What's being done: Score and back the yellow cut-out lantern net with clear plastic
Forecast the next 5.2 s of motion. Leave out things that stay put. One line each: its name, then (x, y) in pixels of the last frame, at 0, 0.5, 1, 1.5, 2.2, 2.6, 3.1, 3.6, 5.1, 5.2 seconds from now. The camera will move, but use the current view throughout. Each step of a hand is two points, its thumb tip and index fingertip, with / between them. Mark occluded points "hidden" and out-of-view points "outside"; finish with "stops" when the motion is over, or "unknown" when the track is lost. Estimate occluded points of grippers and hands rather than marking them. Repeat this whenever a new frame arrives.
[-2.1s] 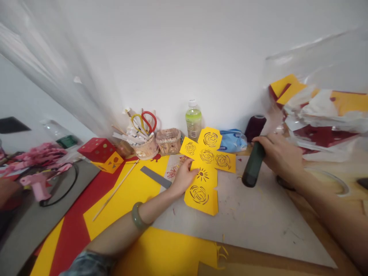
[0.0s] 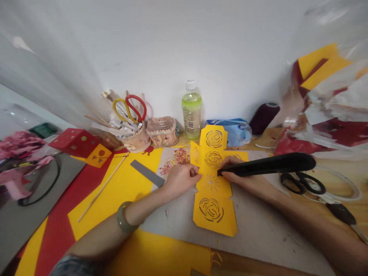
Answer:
yellow cut-out paper lantern net: (213, 170) (213, 169) (216, 173) (213, 198) (212, 199) (212, 200) (212, 200) (212, 199) (215, 194) (215, 194)
dark green craft knife: (265, 166) (271, 166) (282, 170) (263, 181) (254, 182) (255, 190) (255, 195) (254, 195) (254, 186) (255, 188)
left hand: (199, 174)/(197, 178) (199, 172)/(196, 178) (199, 169)/(199, 173) (204, 176)/(206, 179) stops
right hand: (223, 171)/(221, 170) (224, 169)/(223, 168) (227, 170)/(226, 167) (213, 184)/(211, 183) (209, 184)/(207, 182) (210, 184)/(207, 184) (210, 186)/(206, 188) (210, 186)/(207, 188) stops

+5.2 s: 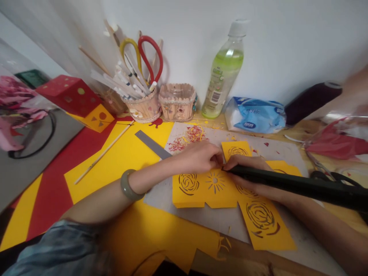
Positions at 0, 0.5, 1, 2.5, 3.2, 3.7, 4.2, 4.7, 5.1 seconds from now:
yellow cut-out paper lantern net: (232, 182) (232, 182) (234, 179) (234, 177) (234, 172) stops
dark green craft knife: (296, 184) (295, 192) (294, 195) (304, 198) (308, 176) (308, 168) (302, 175) (300, 187) (299, 186)
left hand: (214, 161)/(221, 165) (217, 163)/(221, 165) (215, 165)/(221, 165) (238, 153)/(229, 146) (223, 152)/(225, 143) (224, 183)/(229, 171) (223, 183)/(232, 169) stops
right hand: (230, 174)/(228, 174) (234, 176)/(231, 177) (236, 178)/(232, 178) (235, 179)/(234, 181) (235, 176)/(233, 174) (237, 175)/(235, 175) (240, 177)/(237, 177) (243, 178)/(242, 181) (246, 178)/(246, 181)

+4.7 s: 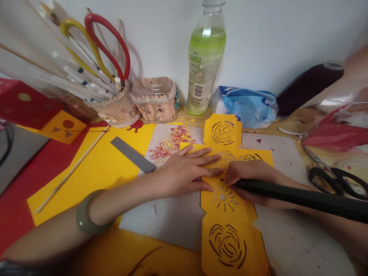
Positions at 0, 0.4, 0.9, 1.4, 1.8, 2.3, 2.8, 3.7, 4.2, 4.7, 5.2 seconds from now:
dark green craft knife: (299, 197) (298, 196) (307, 206) (326, 188) (329, 192) (334, 198) (337, 184) outside outside outside outside
left hand: (212, 190)/(224, 171) (212, 191)/(222, 171) (212, 192)/(222, 172) (216, 185)/(217, 179) (216, 189)/(224, 187) (215, 189)/(222, 187) (210, 184)/(225, 181) (209, 197)/(190, 208) (209, 202)/(190, 212) stops
right hand: (234, 185)/(232, 190) (236, 185)/(236, 191) (243, 191)/(241, 193) (241, 189)/(239, 188) (242, 189)/(240, 189) (246, 190)/(245, 192) (254, 175)/(254, 170) (275, 144)/(270, 141) stops

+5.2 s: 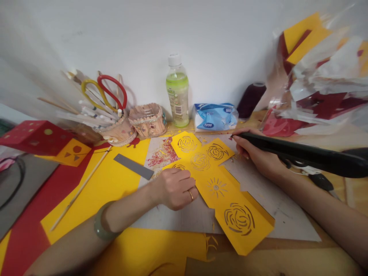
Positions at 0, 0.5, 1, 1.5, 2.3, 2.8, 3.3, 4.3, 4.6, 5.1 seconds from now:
dark green craft knife: (296, 151) (296, 151) (295, 152) (294, 152) (294, 152) (286, 147) (285, 147) (284, 144) (253, 138) (233, 148)
left hand: (195, 185)/(184, 196) (196, 185)/(184, 196) (196, 186)/(184, 195) (196, 186)/(184, 195) (197, 186)/(185, 194) (197, 176)/(205, 175) (198, 178)/(205, 175) stops
right hand: (235, 136)/(233, 135) (234, 137)/(233, 135) (234, 136)/(233, 135) (234, 137)/(233, 136) (234, 137)/(232, 136) (228, 148)/(227, 144) (225, 151)/(227, 150) (224, 155)/(227, 155) (229, 165)/(235, 171) (233, 169)/(248, 175)

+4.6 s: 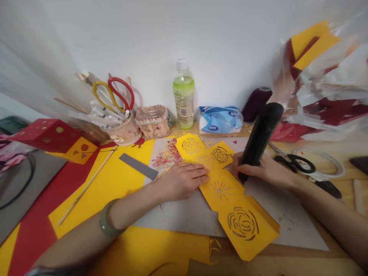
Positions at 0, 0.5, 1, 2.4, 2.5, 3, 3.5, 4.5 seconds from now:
yellow cut-out paper lantern net: (213, 176) (213, 175) (213, 176) (213, 152) (212, 152) (211, 152) (212, 155) (217, 164)
dark green craft knife: (258, 142) (238, 152) (237, 151) (281, 137) (277, 139) (273, 140) (267, 141) (261, 142)
left hand: (201, 180)/(208, 178) (202, 182)/(208, 180) (202, 182)/(208, 180) (204, 169)/(204, 170) (206, 170)/(209, 161) (206, 168)/(207, 162) unknown
right hand: (233, 169)/(240, 175) (237, 172)/(253, 179) (230, 171)/(242, 181) (237, 163)/(241, 164) (235, 163)/(238, 163) (232, 163)/(234, 164) (233, 164)/(235, 167) (232, 169)/(234, 168)

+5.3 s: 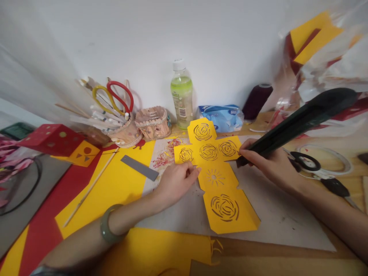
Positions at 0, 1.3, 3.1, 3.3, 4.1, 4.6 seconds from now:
yellow cut-out paper lantern net: (210, 163) (211, 142) (211, 172) (212, 171) (211, 181) (184, 151)
dark green craft knife: (290, 127) (295, 149) (267, 139) (267, 140) (266, 142) (283, 173)
left hand: (198, 169)/(192, 179) (212, 195)/(209, 183) (221, 232)/(204, 230) (222, 234)/(204, 231) (196, 218)/(206, 206) (130, 127)/(140, 123)
right hand: (238, 150)/(240, 153) (230, 157)/(230, 153) (254, 142)/(266, 147) unknown

